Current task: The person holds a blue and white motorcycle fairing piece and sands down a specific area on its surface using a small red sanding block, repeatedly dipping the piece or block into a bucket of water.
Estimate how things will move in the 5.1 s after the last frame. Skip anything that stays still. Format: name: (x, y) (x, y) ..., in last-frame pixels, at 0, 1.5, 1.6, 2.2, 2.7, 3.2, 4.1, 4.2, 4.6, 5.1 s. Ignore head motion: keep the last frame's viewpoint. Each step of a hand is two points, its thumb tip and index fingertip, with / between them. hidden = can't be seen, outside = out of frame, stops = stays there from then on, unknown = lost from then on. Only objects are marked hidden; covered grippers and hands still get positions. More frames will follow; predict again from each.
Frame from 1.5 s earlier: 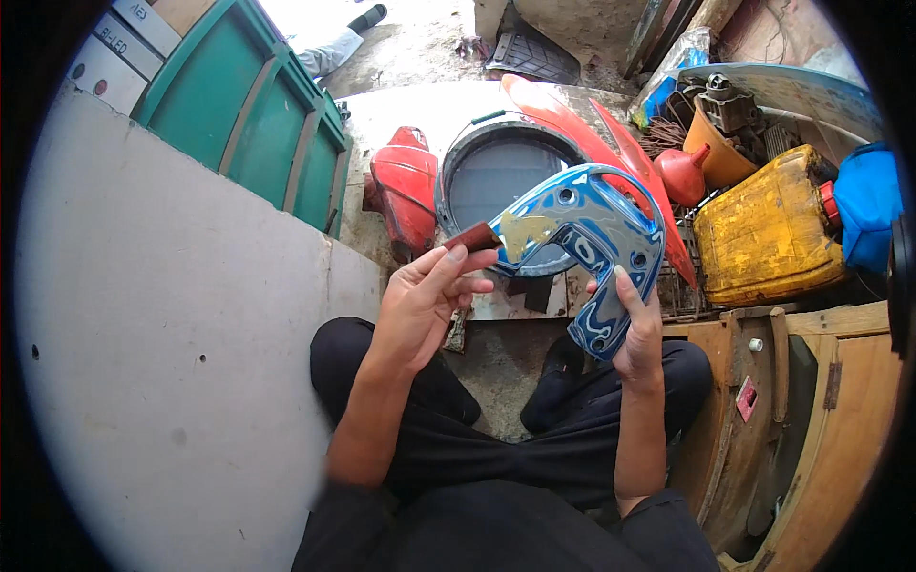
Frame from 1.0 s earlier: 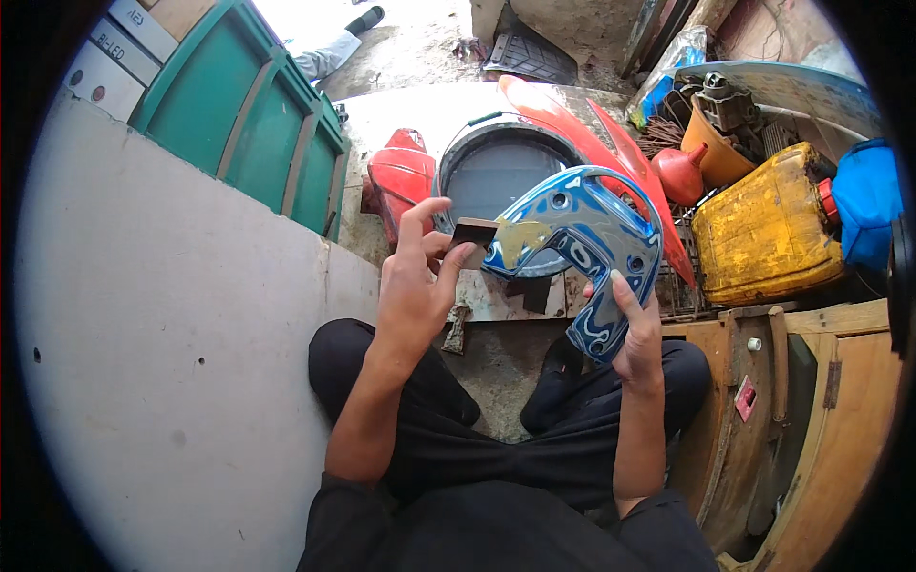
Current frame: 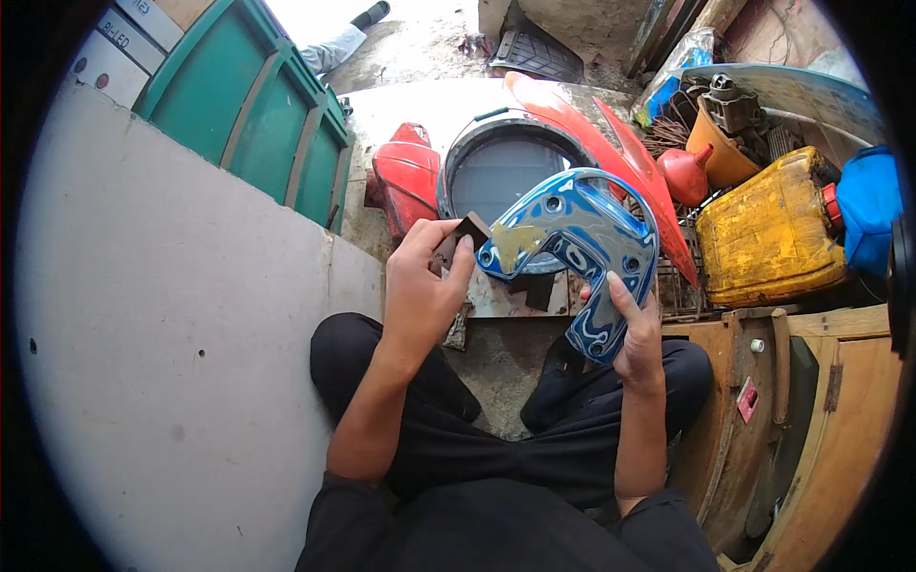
small flat red and black sanding block: (465, 236) (475, 233) (464, 233) (510, 229) (511, 241) (514, 239) (474, 221) (473, 223) (482, 228) (518, 239)
left hand: (462, 243)/(461, 228) (471, 245)/(463, 208) (465, 239)/(461, 216) (499, 245)/(515, 220) (495, 254)/(519, 222) (492, 253)/(523, 222) (472, 235)/(469, 209) (469, 235)/(465, 212) (478, 235)/(478, 216) (510, 249)/(513, 225)

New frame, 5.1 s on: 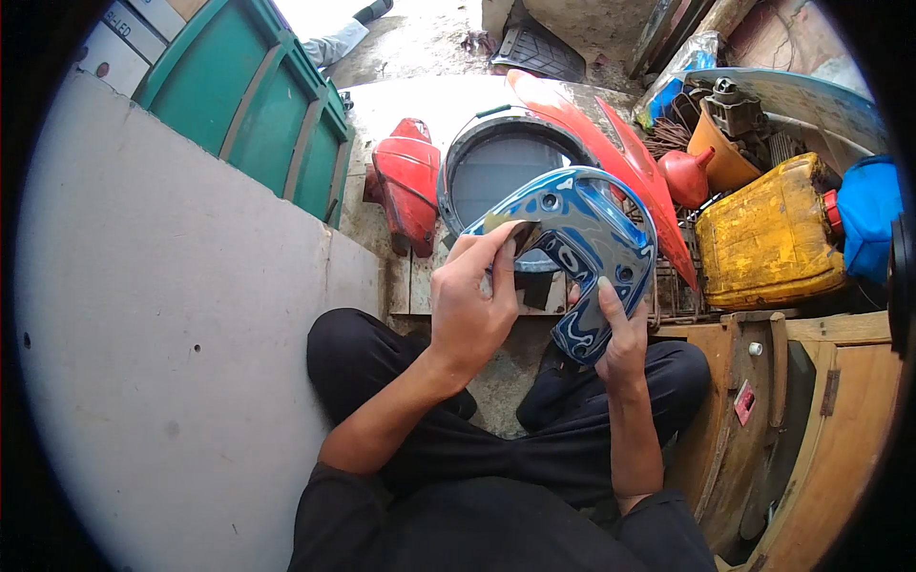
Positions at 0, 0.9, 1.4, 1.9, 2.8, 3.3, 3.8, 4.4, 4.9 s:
blue and white motorcycle fairing piece: (585, 230) (612, 220) (597, 229) (598, 225) (626, 218) (608, 226) (608, 224) (617, 220) (604, 228)
small flat red and black sanding block: (520, 236) (557, 285) (506, 222) (546, 271) (560, 286) (512, 229) (538, 266) (570, 299) (502, 221)
left hand: (511, 246)/(514, 221) (530, 307)/(557, 270) (492, 245)/(504, 218) (531, 285)/(551, 260) (530, 301)/(556, 269) (496, 249)/(513, 223) (525, 282)/(543, 253) (550, 313)/(574, 285) (489, 240)/(496, 216)
right hand: (606, 281)/(589, 270) (637, 269)/(618, 256) (620, 277)/(600, 265) (622, 272)/(604, 263) (651, 269)/(635, 255) (633, 276)/(615, 263) (632, 272)/(614, 260) (642, 270)/(625, 256) (629, 275)/(609, 264)

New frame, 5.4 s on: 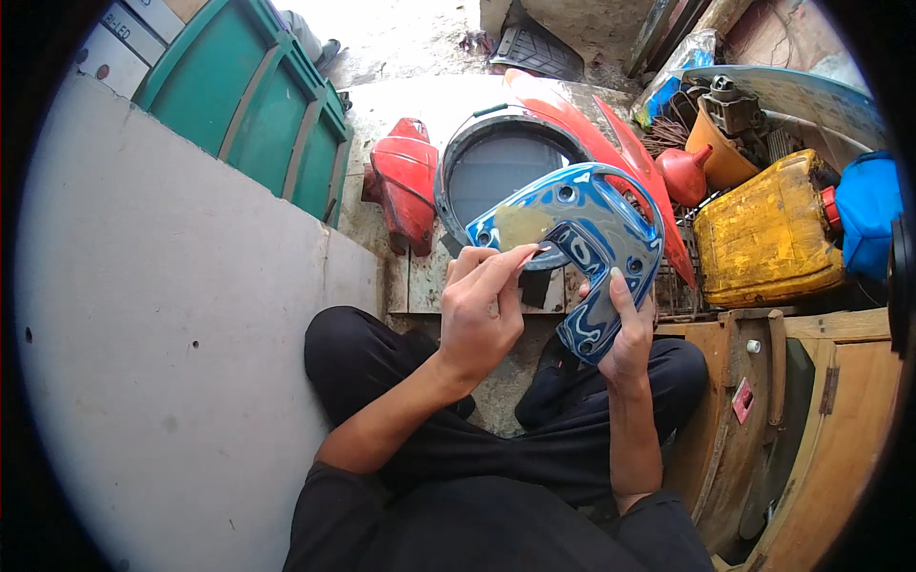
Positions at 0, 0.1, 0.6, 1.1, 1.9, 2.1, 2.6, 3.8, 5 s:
small flat red and black sanding block: (531, 253) (532, 260) (525, 250) (503, 232) (503, 238) (517, 254) (496, 239) (497, 233) (481, 229)
left hand: (517, 266)/(531, 244) (518, 272)/(536, 251) (514, 277)/(535, 242) (489, 259)/(500, 230) (490, 251)/(497, 231) (501, 264)/(514, 243) (480, 255)/(496, 234) (478, 242)/(489, 224) (472, 236)/(470, 225)
right hand: (620, 272)/(602, 262) (621, 271)/(602, 260) (631, 271)/(611, 256) (637, 269)/(621, 254) (619, 276)/(601, 263) (622, 274)/(604, 261) (629, 270)/(613, 255) (624, 273)/(604, 262) (631, 267)/(613, 257)

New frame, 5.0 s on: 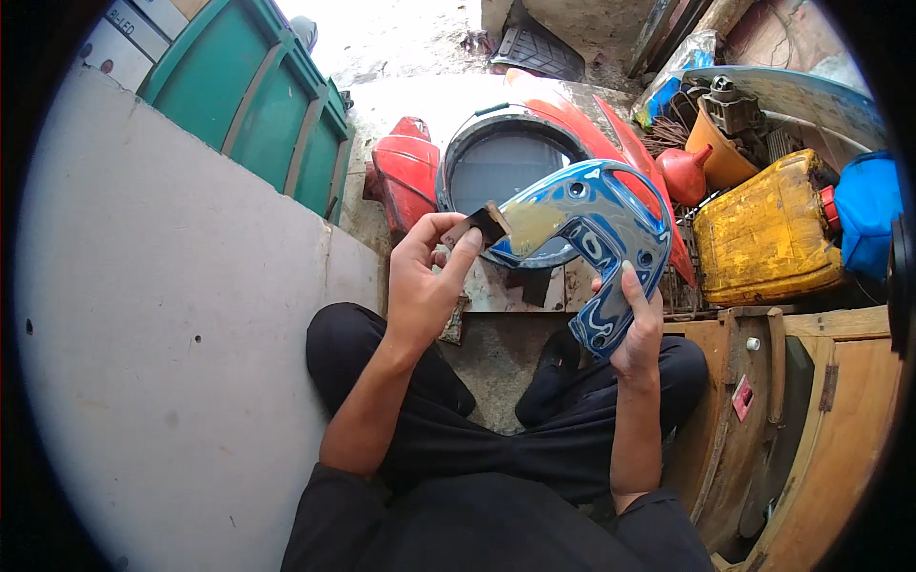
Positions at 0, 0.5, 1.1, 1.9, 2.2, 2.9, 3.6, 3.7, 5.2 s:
blue and white motorcycle fairing piece: (604, 219) (603, 218) (610, 222) (602, 228) (595, 231) (603, 225) (586, 230) (587, 231) (619, 219)
small flat red and black sanding block: (484, 226) (482, 222) (505, 247) (479, 224) (478, 227) (544, 284) (547, 274) (552, 282) (437, 268)
left hand: (475, 233)/(473, 222) (474, 239)/(481, 217) (493, 263)/(513, 236) (470, 233)/(478, 212) (470, 234)/(479, 213) (518, 295)/(551, 266) (525, 280)/(551, 254) (530, 290)/(557, 264) (437, 268)/(440, 264)
right hand: (632, 264)/(614, 255) (630, 266)/(613, 256) (639, 269)/(621, 255) (626, 278)/(608, 260) (621, 278)/(601, 266) (629, 275)/(613, 257) (612, 274)/(594, 268) (614, 273)/(595, 267) (637, 267)/(628, 257)

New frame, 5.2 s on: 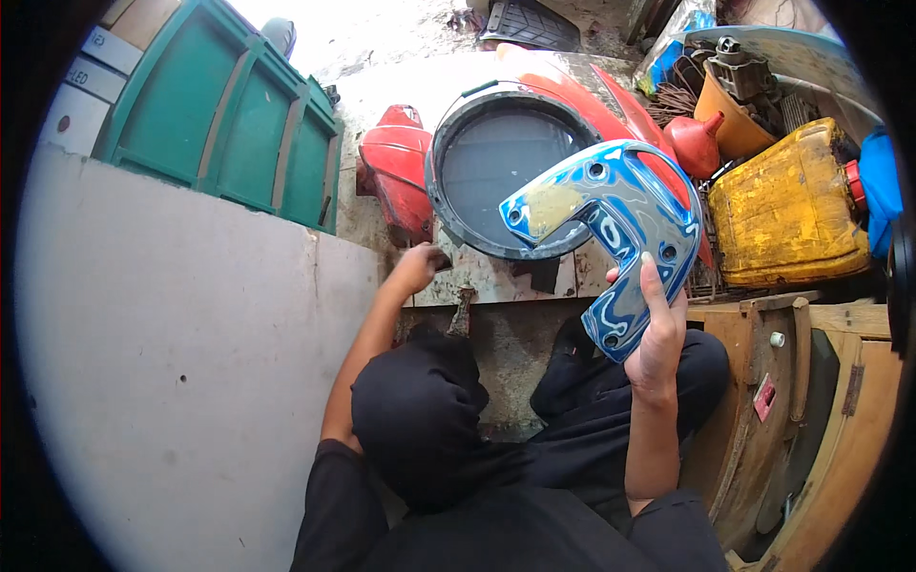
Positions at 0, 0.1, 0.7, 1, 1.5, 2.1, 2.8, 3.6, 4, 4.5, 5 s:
small flat red and black sanding block: (439, 260) (449, 258) (459, 267) (462, 268) (458, 271) (456, 267) (469, 270) (467, 272) (451, 270) (407, 250) (444, 223)
left hand: (440, 260)/(442, 256) (443, 263)/(449, 259) (455, 274)/(463, 270) (459, 276)/(468, 272) (455, 277)/(462, 274) (457, 270)/(460, 265) (462, 275)/(466, 275) (465, 281)/(463, 275) (446, 276)/(452, 270) (410, 252)/(419, 247) (440, 221)/(453, 207)

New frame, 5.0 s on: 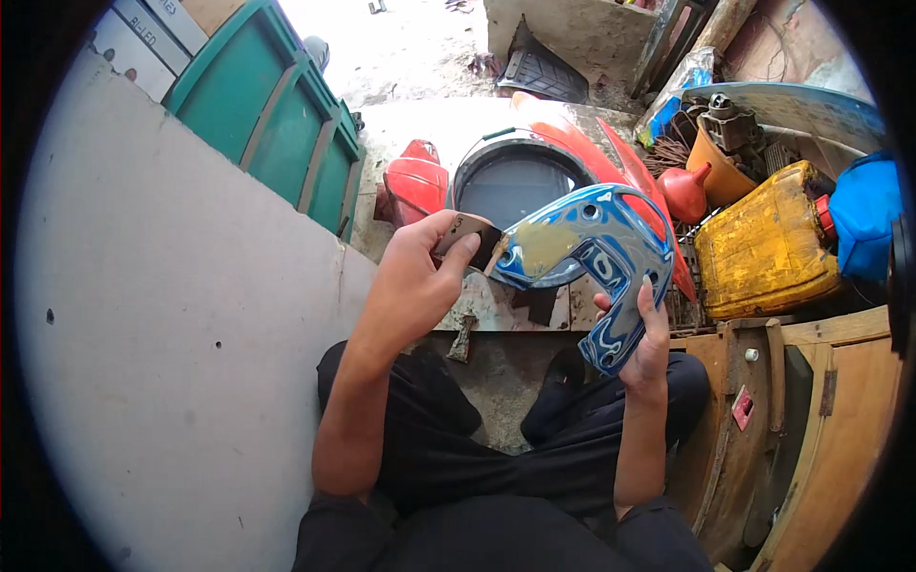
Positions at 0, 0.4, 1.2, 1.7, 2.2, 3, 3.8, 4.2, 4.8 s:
blue and white motorcycle fairing piece: (615, 240) (609, 245) (617, 243) (619, 243) (617, 250) (620, 245) (632, 238) (641, 232) (618, 243)
small flat red and black sanding block: (475, 242) (466, 251) (461, 250) (479, 247) (488, 247) (504, 267) (502, 244) (516, 273) (486, 251)
left hand: (473, 239)/(483, 230) (465, 250)/(474, 238) (458, 248)/(461, 231) (471, 256)/(483, 230) (484, 260)/(487, 233) (493, 267)/(504, 246) (497, 272)/(517, 241) (492, 285)/(524, 261) (462, 251)/(488, 239)
right hand: (650, 282)/(626, 266) (646, 286)/(630, 265) (651, 288)/(637, 267) (654, 290)/(644, 269) (646, 299)/(637, 273) (652, 292)/(640, 269) (663, 290)/(652, 268) (671, 286)/(661, 263) (654, 288)/(642, 264)

